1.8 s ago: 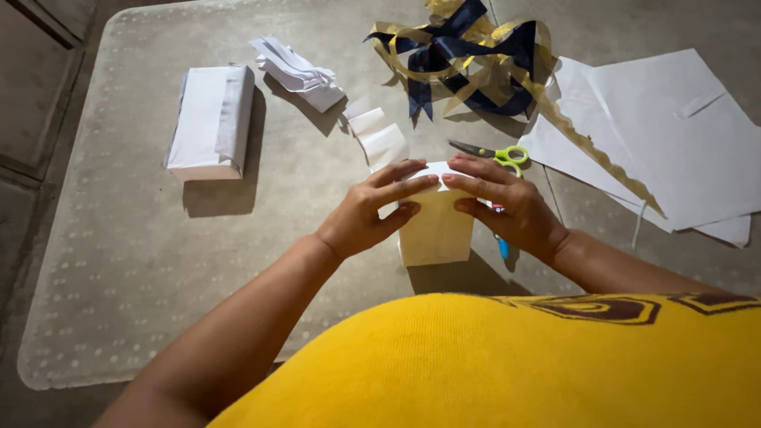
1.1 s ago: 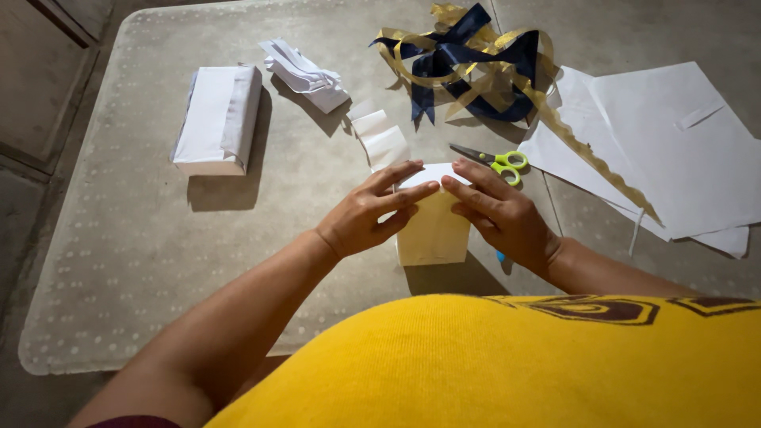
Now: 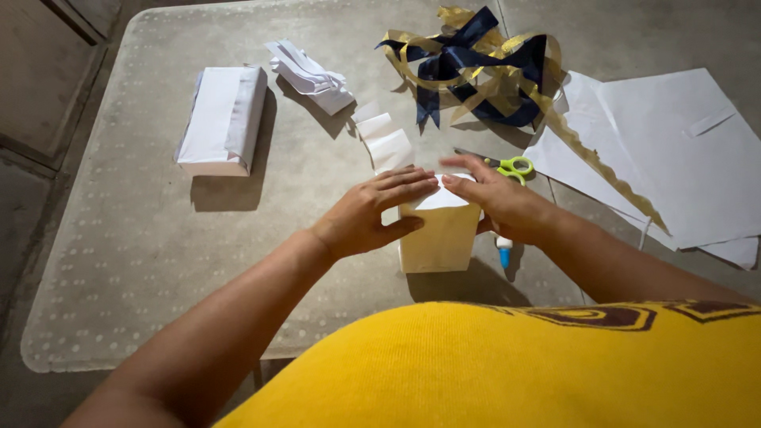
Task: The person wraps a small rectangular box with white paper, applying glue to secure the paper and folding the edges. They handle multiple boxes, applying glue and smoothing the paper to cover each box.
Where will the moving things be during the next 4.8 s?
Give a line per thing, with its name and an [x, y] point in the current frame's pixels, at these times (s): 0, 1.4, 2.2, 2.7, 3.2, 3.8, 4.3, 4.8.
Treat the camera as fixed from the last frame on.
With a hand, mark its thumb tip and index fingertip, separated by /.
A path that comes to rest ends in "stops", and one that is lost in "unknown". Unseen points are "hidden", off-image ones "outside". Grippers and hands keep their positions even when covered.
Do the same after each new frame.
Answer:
small white paper-wrapped box: [438, 226] [436, 218] [428, 212] [428, 211] [429, 211] [430, 208] stops
white glue bottle with blue tip: [503, 238] [503, 238] [484, 145] [440, 149] [449, 148] [480, 142] [442, 149] [514, 199]
left hand: [418, 222]/[438, 183] [422, 214]/[420, 167] [390, 173]/[400, 167] [394, 167]/[402, 161] [396, 167]/[402, 160] [396, 165]/[404, 159] [397, 165]/[404, 160] [398, 182]/[402, 156]
right hand: [451, 180]/[445, 170] [504, 176]/[512, 140] [489, 142]/[502, 129] [443, 150]/[460, 133] [448, 149]/[466, 134] [474, 142]/[496, 125] [438, 150]/[456, 133] [520, 194]/[527, 185]

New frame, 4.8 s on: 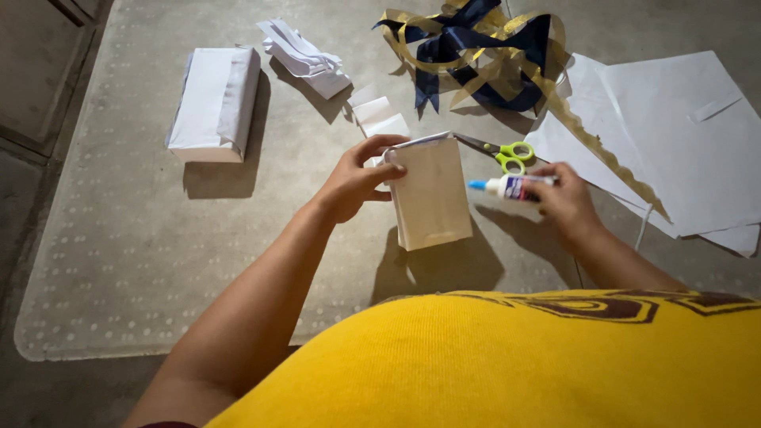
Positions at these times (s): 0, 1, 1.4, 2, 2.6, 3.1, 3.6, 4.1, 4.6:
small white paper-wrapped box: [429, 193] [432, 207] [432, 209] [437, 208] stops
white glue bottle with blue tip: [518, 187] [518, 207] stops
left hand: [400, 169]/[405, 142] [400, 186]/[410, 159] [405, 184]/[410, 161] [410, 187]/[419, 159] [417, 174]/[412, 146] [410, 185]/[414, 136] [427, 174]/[414, 138] [426, 174]/[410, 135] [426, 184]/[424, 147]
right hand: [523, 182]/[530, 173] [447, 190]/[432, 158] [447, 147]/[438, 149] [437, 173]/[428, 156] [445, 168]/[429, 156] [441, 180]/[430, 158] [463, 138]/[440, 141] [452, 178]/[442, 157] [463, 153]/[442, 148]

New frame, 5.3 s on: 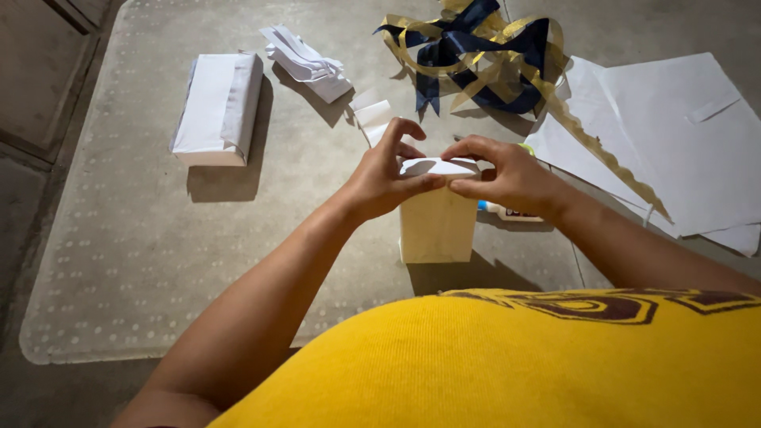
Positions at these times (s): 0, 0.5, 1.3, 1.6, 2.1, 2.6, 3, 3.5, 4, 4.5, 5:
small white paper-wrapped box: [438, 212] [439, 211] [434, 208] [435, 207] [434, 207] [438, 211] [440, 212] [426, 188] [445, 187] [422, 208] [426, 209]
white glue bottle with blue tip: [515, 212] [515, 212] [515, 212] [515, 212] [515, 212] [515, 212] [515, 212] [512, 208] [510, 206] [509, 205] [528, 192]
left hand: [439, 182]/[418, 137] [428, 191]/[417, 138] [422, 175]/[418, 159] [419, 173]/[417, 151] [420, 174]/[413, 143] [417, 183]/[402, 140] [418, 211]/[415, 173] [427, 225]/[437, 177] [359, 145]/[369, 152] [368, 168]/[379, 195] [404, 185]/[386, 200]
right hand: [455, 187]/[445, 160] [448, 197]/[443, 160] [462, 167]/[457, 152] [461, 197]/[451, 163] [436, 212]/[425, 167] [503, 133]/[501, 150] [507, 149]/[457, 171] [479, 145]/[466, 186] [490, 181]/[480, 164] [490, 171]/[500, 154] [516, 213]/[532, 185]

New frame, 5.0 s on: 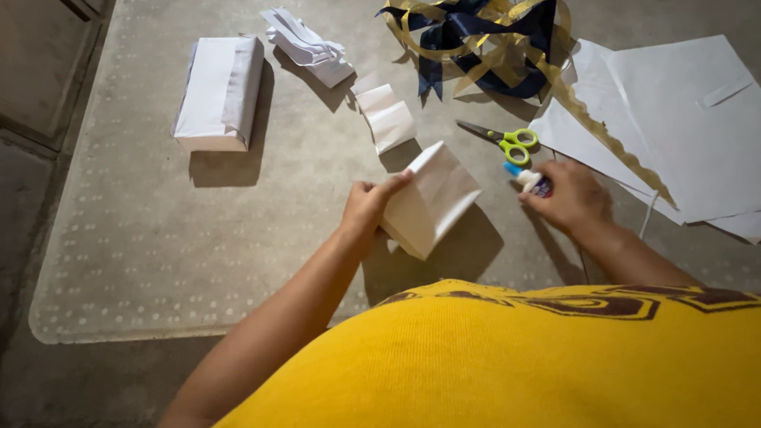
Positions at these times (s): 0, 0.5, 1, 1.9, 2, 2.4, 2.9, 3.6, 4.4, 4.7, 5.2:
small white paper-wrapped box: [428, 200] [424, 208] [422, 214] [474, 199] [470, 200] [437, 185] [412, 168] [407, 177] [371, 221] stops
white glue bottle with blue tip: [533, 182] [527, 204] stops
creased white paper strip: [385, 115] [385, 115] [385, 115] [385, 115] [385, 115] [385, 115] [385, 115] [385, 115] [373, 139] [398, 61] [411, 78]
larger white paper-wrapped box: [219, 94] [219, 94] [219, 94] [219, 94] [219, 94] [219, 94] [219, 94] [219, 94] [219, 94] [219, 94] [195, 59]
left hand: [406, 175]/[388, 190] [387, 163]/[384, 206] [348, 158]/[371, 194] [396, 108]/[431, 151] [400, 108]/[431, 151] [432, 148]/[375, 142] [357, 164]/[421, 167] [357, 159]/[399, 166] [313, 166]/[254, 146] [246, 144]/[153, 100] [194, 77]/[209, 84]
right hand: [520, 202]/[536, 174] [480, 196]/[476, 199] [456, 206]/[449, 216] [488, 156]/[450, 175] [487, 152]/[449, 173] [483, 126]/[465, 147] [514, 86]/[473, 121] [444, 171]/[449, 126] [391, 149]/[393, 141] [421, 76]/[432, 58] [444, 75]/[457, 56]

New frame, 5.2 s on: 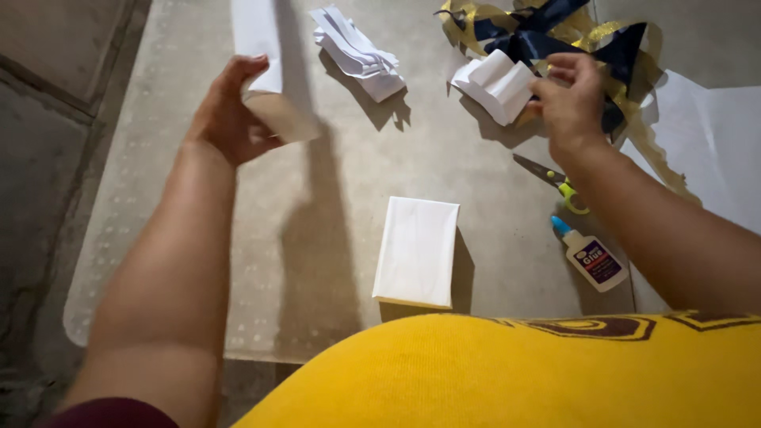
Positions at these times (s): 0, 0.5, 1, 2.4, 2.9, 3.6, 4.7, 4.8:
creased white paper strip: [496, 86] [531, 79] [614, 63] stops
larger white paper-wrapped box: [271, 62] [542, 106] [559, 150] [585, 151] [571, 170] [574, 149] [596, 153] [589, 155]
left hand: [256, 66]/[268, 70] [531, 205]/[475, 111] [523, 144]/[477, 124] [545, 162]/[499, 121] [520, 174]/[489, 144] [506, 167]/[494, 135] [503, 166]/[479, 110] [500, 162]/[472, 109]
right hand: [529, 81]/[548, 60] [534, 133]/[538, 123] [563, 170]/[572, 141] [613, 118]/[611, 130] [620, 132]/[616, 133] [667, 92]/[662, 87] [623, 104]/[657, 76] [614, 115]/[650, 93]

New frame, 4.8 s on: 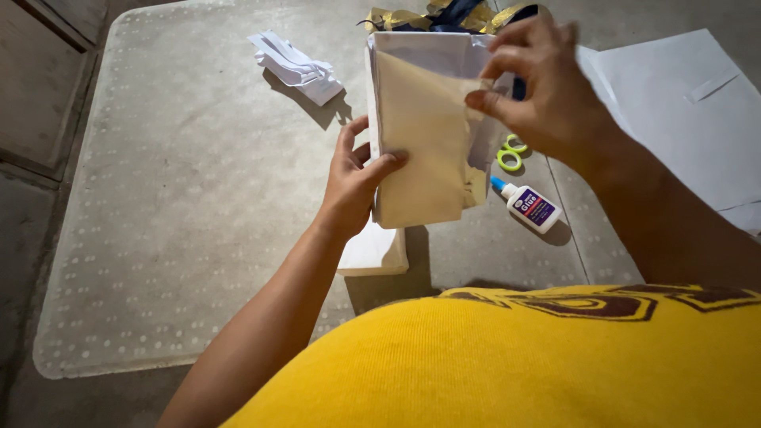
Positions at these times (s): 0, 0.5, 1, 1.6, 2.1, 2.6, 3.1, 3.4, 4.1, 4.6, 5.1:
larger white paper-wrapped box: [430, 128] [421, 109] [422, 102] [411, 88] [410, 91] [421, 99] [474, 144] [472, 139] [481, 136] [487, 149] [491, 159]
left hand: [400, 156]/[374, 116] [393, 136]/[375, 105] [392, 123]/[377, 100] [387, 116]/[372, 86] [383, 117]/[378, 93] [378, 122]/[386, 110] [471, 136]/[464, 79] [485, 172]/[482, 160] [457, 204]/[465, 170] [421, 195]/[421, 179] [477, 157]/[458, 134]
right hand: [472, 101]/[490, 79] [475, 110]/[466, 99] [471, 146]/[465, 133] [464, 168]/[455, 146] [472, 185]/[458, 133] [484, 175]/[477, 151] [499, 171]/[495, 148] [487, 185]/[494, 151] [505, 172]/[514, 162] [548, 198]/[555, 186] [549, 152]/[582, 130]

